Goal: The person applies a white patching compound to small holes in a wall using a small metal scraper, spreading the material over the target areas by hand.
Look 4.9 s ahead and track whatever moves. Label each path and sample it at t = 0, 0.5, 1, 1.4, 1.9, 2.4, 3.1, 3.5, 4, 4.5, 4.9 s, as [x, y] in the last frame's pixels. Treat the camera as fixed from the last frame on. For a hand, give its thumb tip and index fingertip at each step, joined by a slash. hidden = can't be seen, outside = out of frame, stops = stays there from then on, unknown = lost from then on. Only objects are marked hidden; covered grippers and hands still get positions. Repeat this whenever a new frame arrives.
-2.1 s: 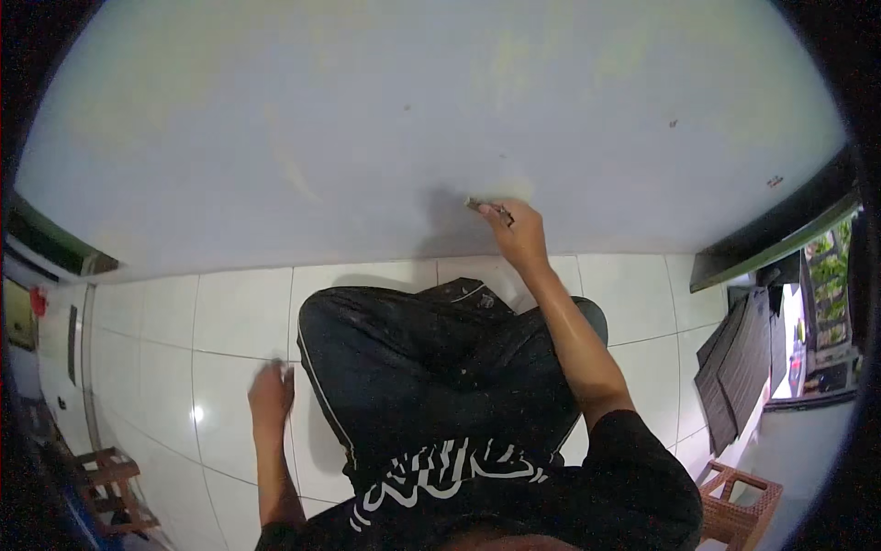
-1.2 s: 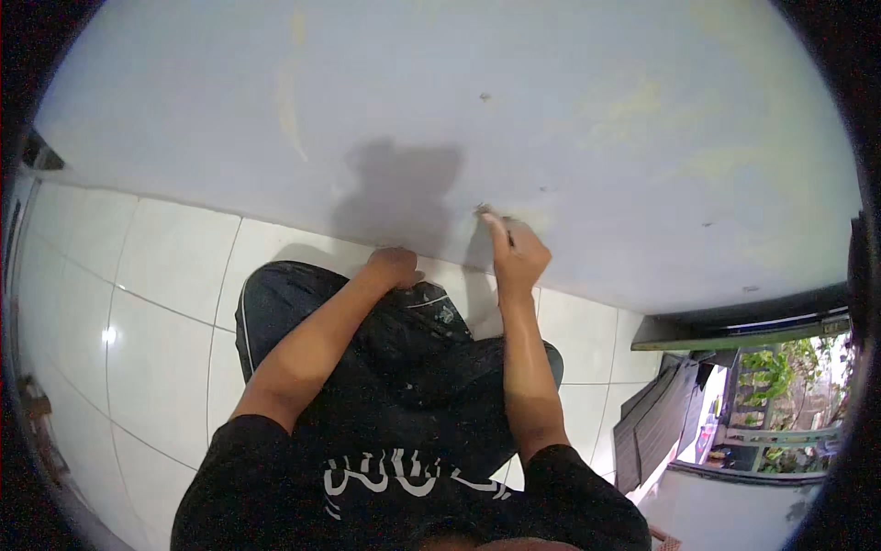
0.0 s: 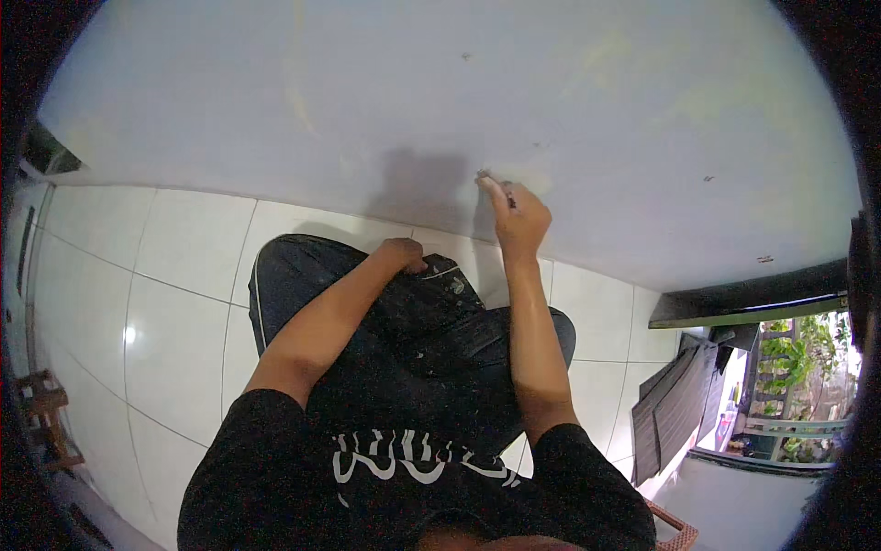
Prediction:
small flat scraper: [491, 182] [491, 189] [499, 180] [489, 200] [494, 193] [488, 178] [489, 183] [487, 181] [514, 171] [476, 192] [478, 179]
left hand: [423, 269]/[410, 259] [430, 265]/[412, 260] [434, 262]/[413, 260] [434, 216]/[419, 216] [343, 549]/[328, 380] [378, 491]/[389, 330] [384, 417]/[413, 268] [336, 379]/[380, 252] [341, 370]/[393, 267] [302, 307]/[360, 219] [337, 142]/[356, 131]
right hand: [487, 181]/[502, 203] [490, 180]/[502, 206] [492, 181]/[498, 202] [490, 192]/[500, 205] [488, 186]/[501, 204] [477, 181]/[495, 193] [480, 180]/[499, 197] [482, 181]/[493, 189] [500, 179]/[510, 191] [468, 185]/[487, 195] [471, 184]/[487, 193]

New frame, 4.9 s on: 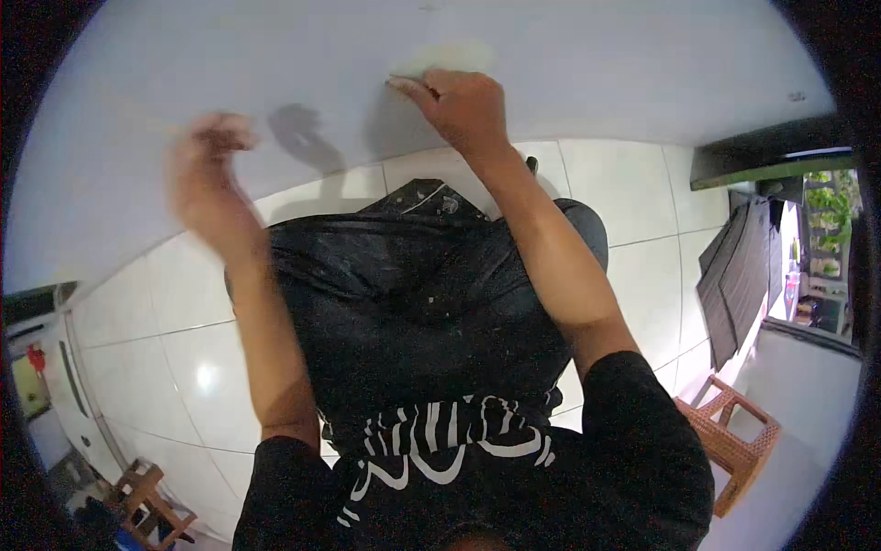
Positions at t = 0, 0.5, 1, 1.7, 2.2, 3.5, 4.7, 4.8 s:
small flat scraper: [407, 81] [428, 96] [426, 73] [437, 92] [427, 94] [422, 104] [426, 115] [422, 105]
left hand: [195, 144]/[216, 117] [384, 193]/[366, 195] [389, 199]/[369, 195] [405, 204]/[386, 200] [401, 202]/[381, 201] [400, 208]/[378, 205] [408, 210]/[386, 207] [407, 210]/[385, 205]
right hand: [398, 90]/[429, 92] [421, 99]/[447, 101] [412, 81]/[444, 92] [430, 93]/[456, 100] [417, 96]/[445, 103] [427, 103]/[433, 119] [430, 106]/[428, 121] [434, 100]/[433, 115]

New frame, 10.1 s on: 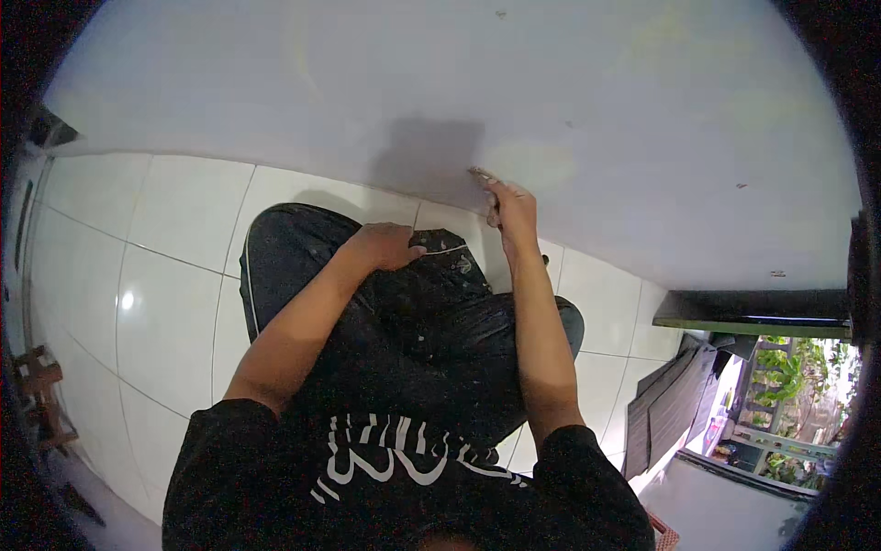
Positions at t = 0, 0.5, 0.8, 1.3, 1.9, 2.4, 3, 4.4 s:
small flat scraper: [482, 178] [440, 198] [447, 211] [442, 213] [471, 188] [484, 176] [484, 182] [477, 172]
left hand: [423, 252]/[402, 241] [420, 201]/[425, 190] [438, 211]/[435, 204] [435, 209]/[426, 214] [434, 201]/[427, 200] [434, 209]/[424, 211] [444, 227]/[434, 226] [435, 232]/[426, 229]
right hand: [491, 179]/[487, 192] [451, 198]/[469, 211] [454, 205]/[474, 222] [441, 215]/[445, 223] [478, 189]/[479, 196] [490, 176]/[499, 195] [487, 179]/[498, 201] [483, 170]/[492, 187]

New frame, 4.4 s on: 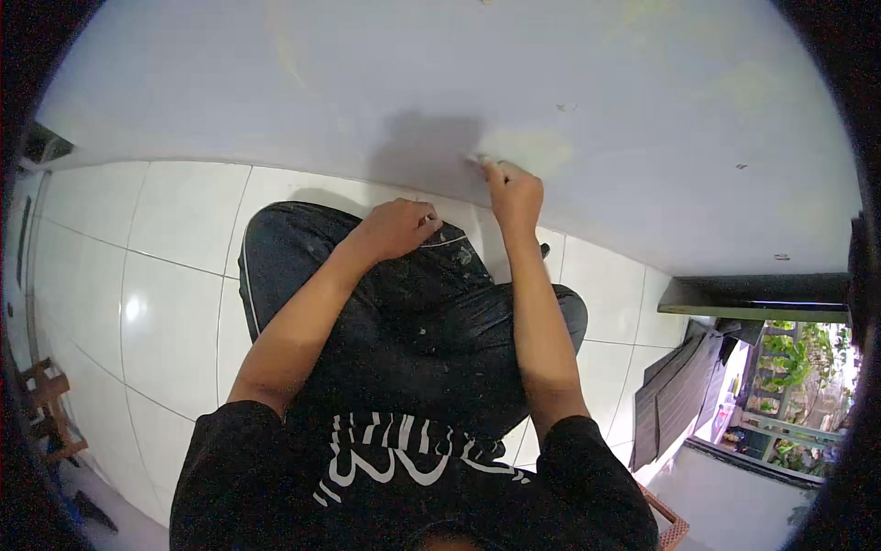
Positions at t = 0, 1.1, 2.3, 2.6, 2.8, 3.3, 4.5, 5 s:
small flat scraper: [479, 163] [481, 167] [480, 163] [483, 159] [483, 159] [489, 157] stops

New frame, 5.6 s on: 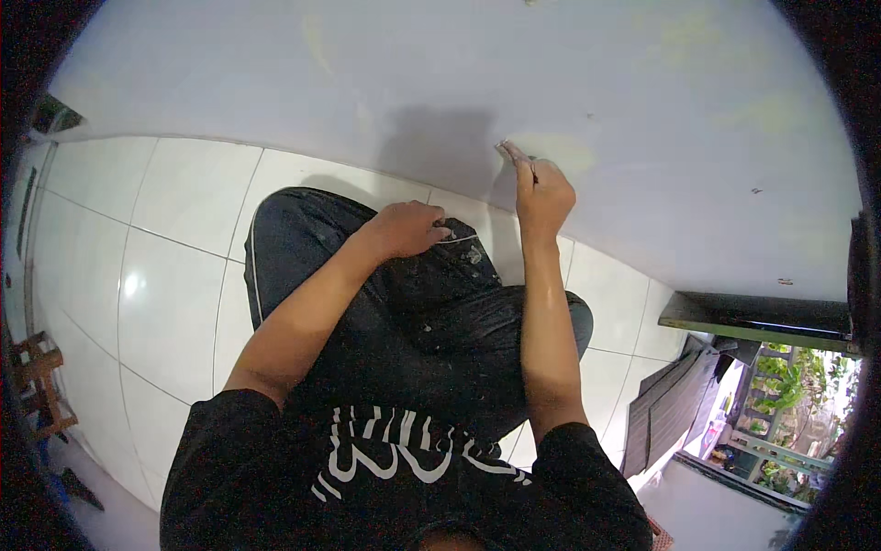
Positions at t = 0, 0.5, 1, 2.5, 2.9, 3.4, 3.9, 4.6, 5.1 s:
right hand: [518, 157]/[525, 170] [518, 154]/[524, 170] [520, 154]/[528, 168] [529, 154]/[529, 165] [522, 154]/[531, 171] [530, 155]/[535, 170] stops

